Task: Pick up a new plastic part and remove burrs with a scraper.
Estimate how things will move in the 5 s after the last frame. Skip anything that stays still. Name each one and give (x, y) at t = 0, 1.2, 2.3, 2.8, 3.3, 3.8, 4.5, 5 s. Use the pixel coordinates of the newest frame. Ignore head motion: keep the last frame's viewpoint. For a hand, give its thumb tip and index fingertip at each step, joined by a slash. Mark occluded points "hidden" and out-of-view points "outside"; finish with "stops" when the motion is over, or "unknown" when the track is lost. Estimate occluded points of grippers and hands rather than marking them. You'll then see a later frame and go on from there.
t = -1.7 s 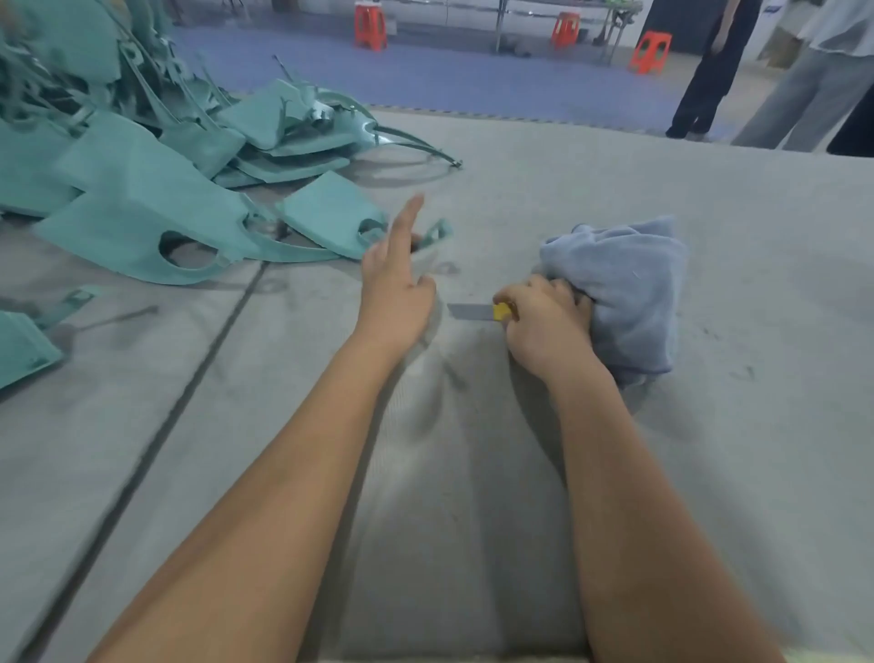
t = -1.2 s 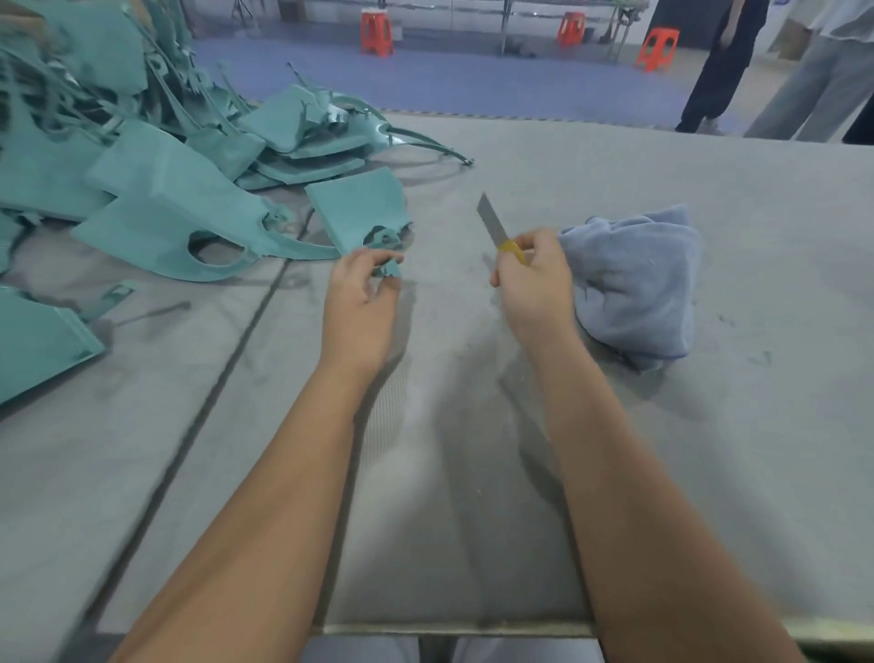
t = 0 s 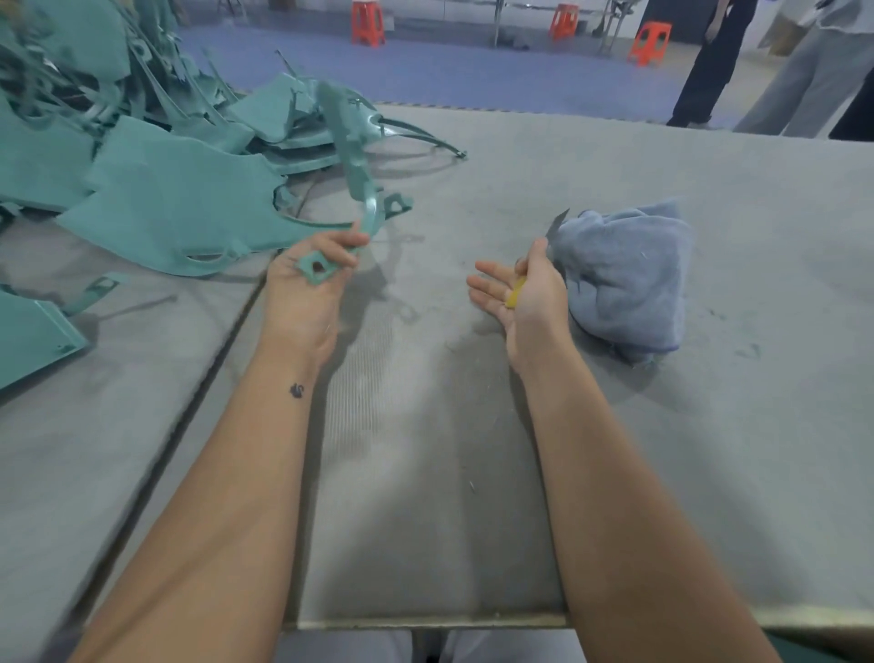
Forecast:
teal plastic part with a curved arm: (350, 148) (296, 130) (480, 245) (507, 264) (439, 260) (443, 243) (410, 234) (417, 237)
yellow-handled scraper knife: (533, 267) (445, 264) (554, 286) (528, 273) (501, 260) (473, 247) (500, 245) (511, 248)
left hand: (358, 270)/(356, 262) (352, 254)/(330, 205) (327, 254)/(352, 239) (389, 259)/(410, 266) (411, 273)/(420, 257) (417, 271)/(435, 249) (381, 258)/(389, 239) (389, 263)/(399, 244)
right hand: (538, 241)/(512, 267) (413, 292)/(444, 296) (579, 243)/(547, 255) (565, 272)/(569, 262) (538, 254)/(511, 256) (477, 255)/(456, 280) (496, 254)/(490, 258) (512, 255)/(499, 271)

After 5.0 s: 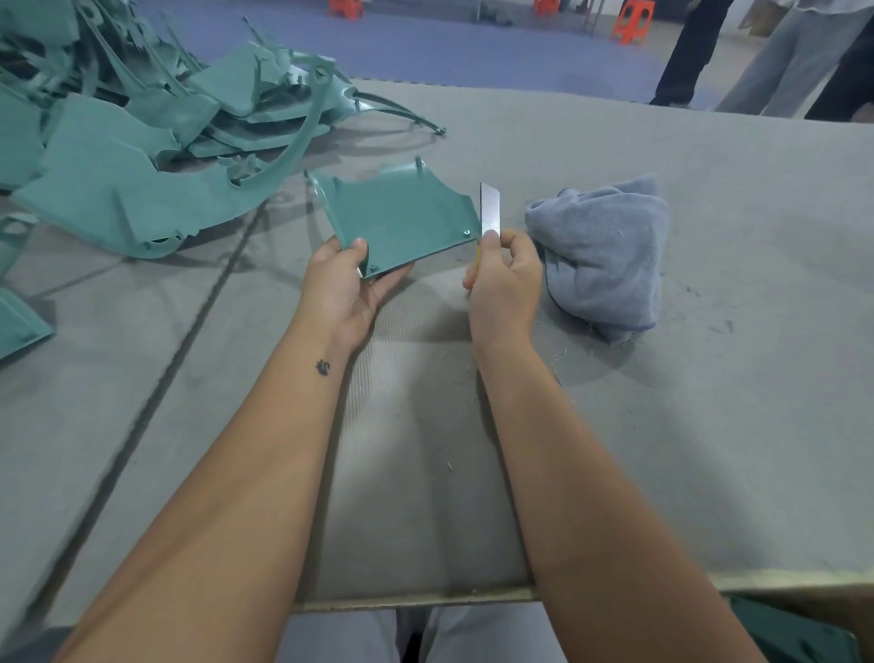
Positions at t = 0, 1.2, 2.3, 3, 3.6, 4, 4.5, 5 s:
teal plastic part with a curved arm: (393, 216) (386, 208) (377, 204) (378, 207) (374, 206) (375, 201) (400, 202) (408, 196)
yellow-handled scraper knife: (489, 226) (419, 250) (444, 230) (429, 238) (426, 240) (416, 243) (424, 230) (387, 277)
right hand: (490, 233)/(476, 250) (436, 258)/(433, 288) (452, 247)/(448, 274) (438, 255)/(440, 280) (434, 256)/(435, 280) (427, 257)/(429, 283) (438, 234)/(430, 255) (403, 277)/(399, 298)

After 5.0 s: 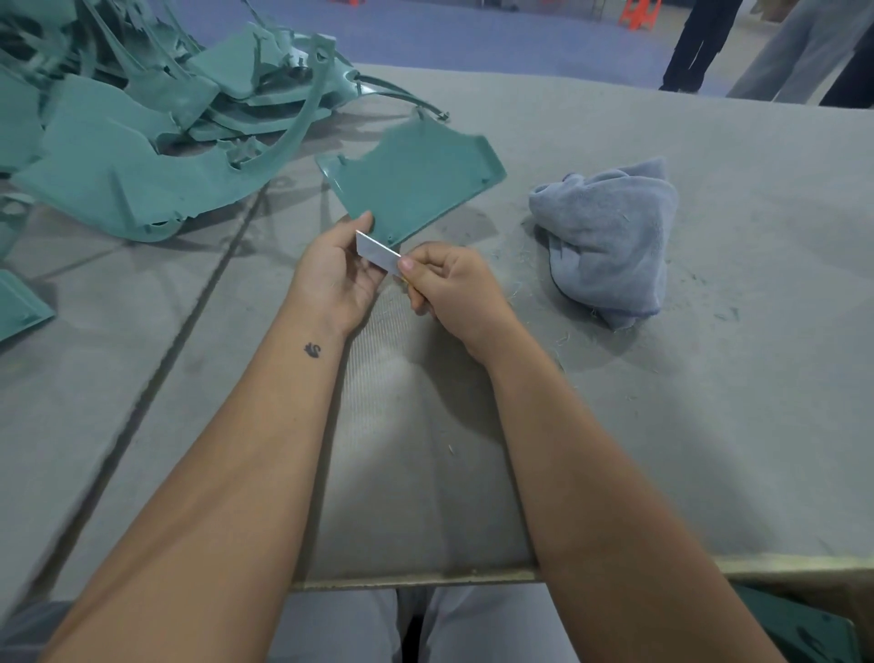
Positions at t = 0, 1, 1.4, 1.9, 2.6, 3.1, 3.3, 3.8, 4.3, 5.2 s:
teal plastic part with a curved arm: (410, 178) (399, 165) (405, 170) (400, 182) (412, 176) (409, 168) (394, 186) (425, 244) (444, 172) (359, 221)
yellow-handled scraper knife: (388, 260) (392, 249) (417, 224) (485, 203) (484, 227) (397, 236) (446, 198) (534, 199) (485, 192) (431, 227)
left hand: (371, 220)/(387, 211) (371, 228)/(380, 212) (378, 231)/(387, 219) (372, 208)/(373, 205) (371, 201)/(379, 198) (366, 207)/(372, 203) (357, 213)/(366, 212) (390, 229)/(404, 210) (395, 228)/(415, 176) (325, 209)/(350, 211)
right hand: (404, 260)/(401, 281) (415, 251)/(409, 269) (444, 231)/(436, 242) (489, 210)/(471, 222) (470, 219)/(470, 261) (416, 243)/(407, 262) (450, 219)/(442, 235) (512, 213)/(519, 230) (458, 193)/(470, 226) (441, 239)/(442, 254)

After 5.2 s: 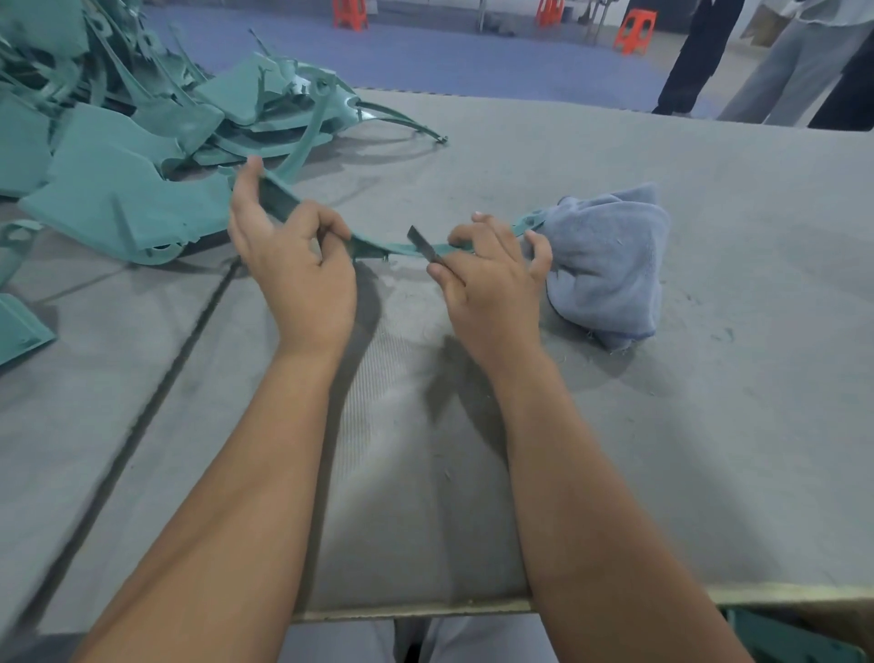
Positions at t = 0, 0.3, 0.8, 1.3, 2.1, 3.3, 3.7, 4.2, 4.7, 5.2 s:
teal plastic part with a curved arm: (358, 246) (354, 242) (421, 90) (397, 213) (428, 197) (452, 195) (463, 204) (466, 209) (466, 212) (468, 202)
yellow-handled scraper knife: (429, 252) (414, 257) (486, 169) (447, 225) (415, 238) (370, 256) (409, 241) (417, 237) (400, 246) (381, 242)
left hand: (325, 235)/(349, 236) (312, 211)/(310, 184) (365, 246)/(369, 230) (398, 254)/(417, 278) (367, 250)/(390, 259) (402, 261)/(412, 243) (413, 264)/(421, 250) (400, 254)/(399, 264) (390, 269)/(401, 260) (398, 253)/(400, 279)
right hand: (438, 263)/(440, 277) (429, 262)/(432, 274) (480, 177)/(455, 200) (436, 233)/(412, 240) (435, 239)/(407, 268) (395, 270)/(395, 291) (419, 246)/(417, 271) (428, 243)/(427, 269) (416, 250)/(410, 274) (405, 255)/(397, 276)

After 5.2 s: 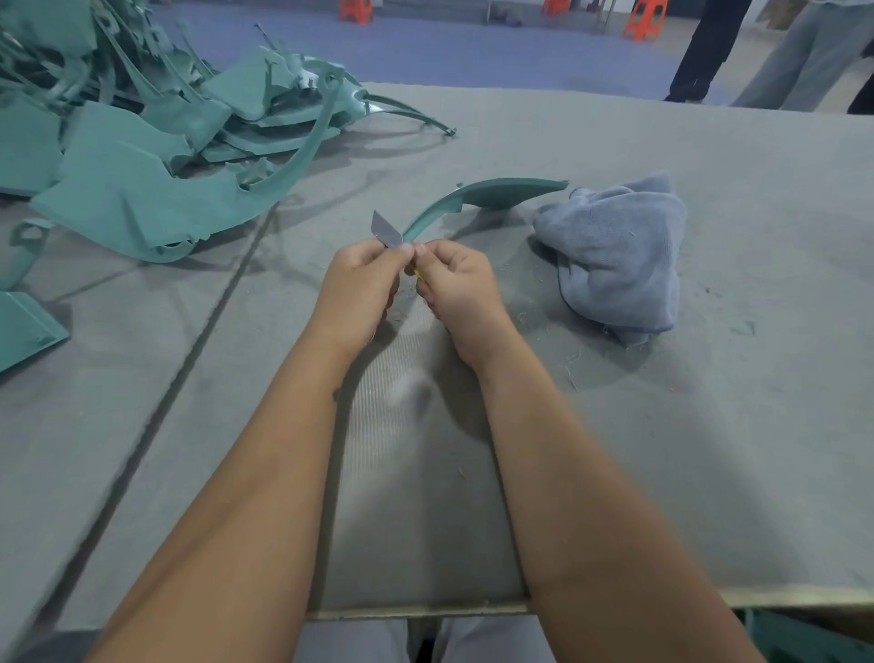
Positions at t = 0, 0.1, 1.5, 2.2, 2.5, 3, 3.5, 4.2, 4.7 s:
teal plastic part with a curved arm: (481, 194) (480, 197) (466, 209) (463, 221) (444, 219) (424, 216) (423, 210) (437, 219) (435, 221)
yellow-handled scraper knife: (392, 236) (394, 238) (412, 237) (444, 228) (456, 227) (481, 223) (510, 218) (517, 226) (491, 229)
left hand: (410, 247)/(411, 273) (409, 240)/(416, 269) (378, 264)/(403, 241) (410, 229)/(403, 257) (407, 233)/(403, 262) (358, 223)/(360, 249) (338, 224)/(341, 248) (365, 226)/(368, 238) (365, 227)/(368, 239)
right hand: (416, 250)/(408, 271) (418, 249)/(406, 272) (426, 240)/(415, 264) (458, 235)/(444, 258) (470, 236)/(452, 255) (492, 235)/(474, 247) (490, 227)/(488, 251) (521, 236)/(500, 250) (495, 240)/(475, 261)

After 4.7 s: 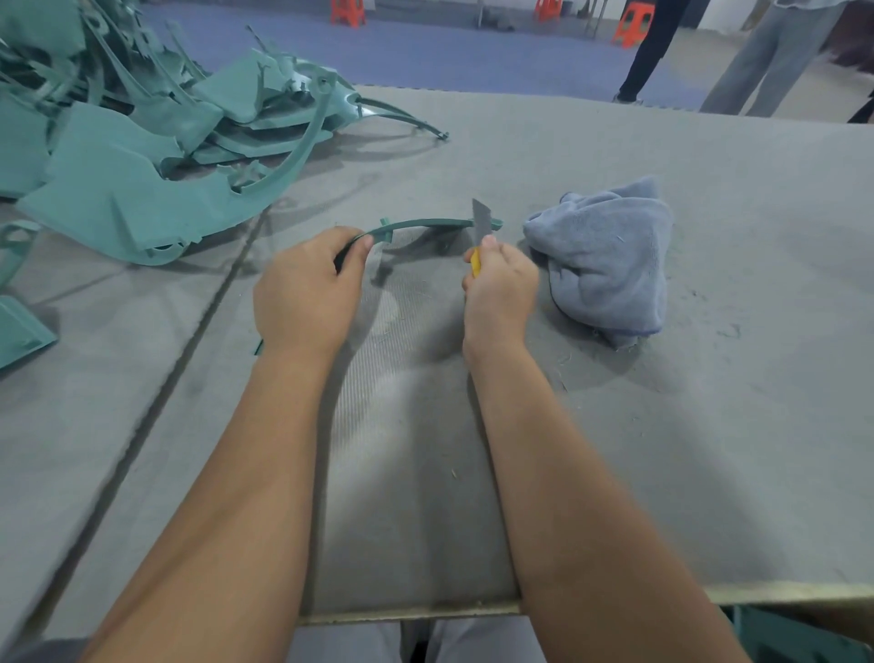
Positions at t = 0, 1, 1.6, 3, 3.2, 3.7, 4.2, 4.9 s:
yellow-handled scraper knife: (482, 232) (484, 241) (504, 235) (455, 239) (495, 238) (493, 243) (456, 243) (448, 244)
left hand: (357, 231)/(360, 243) (356, 232)/(360, 240) (366, 230)/(368, 244) (375, 239)/(378, 248) (371, 236)/(375, 246) (374, 237)/(378, 248) stops
right hand: (487, 243)/(467, 264) (487, 251)/(475, 274) (506, 247)/(486, 263) (464, 248)/(452, 276) (499, 251)/(476, 270) (500, 253)/(474, 272) (461, 252)/(451, 284) (460, 253)/(453, 283)

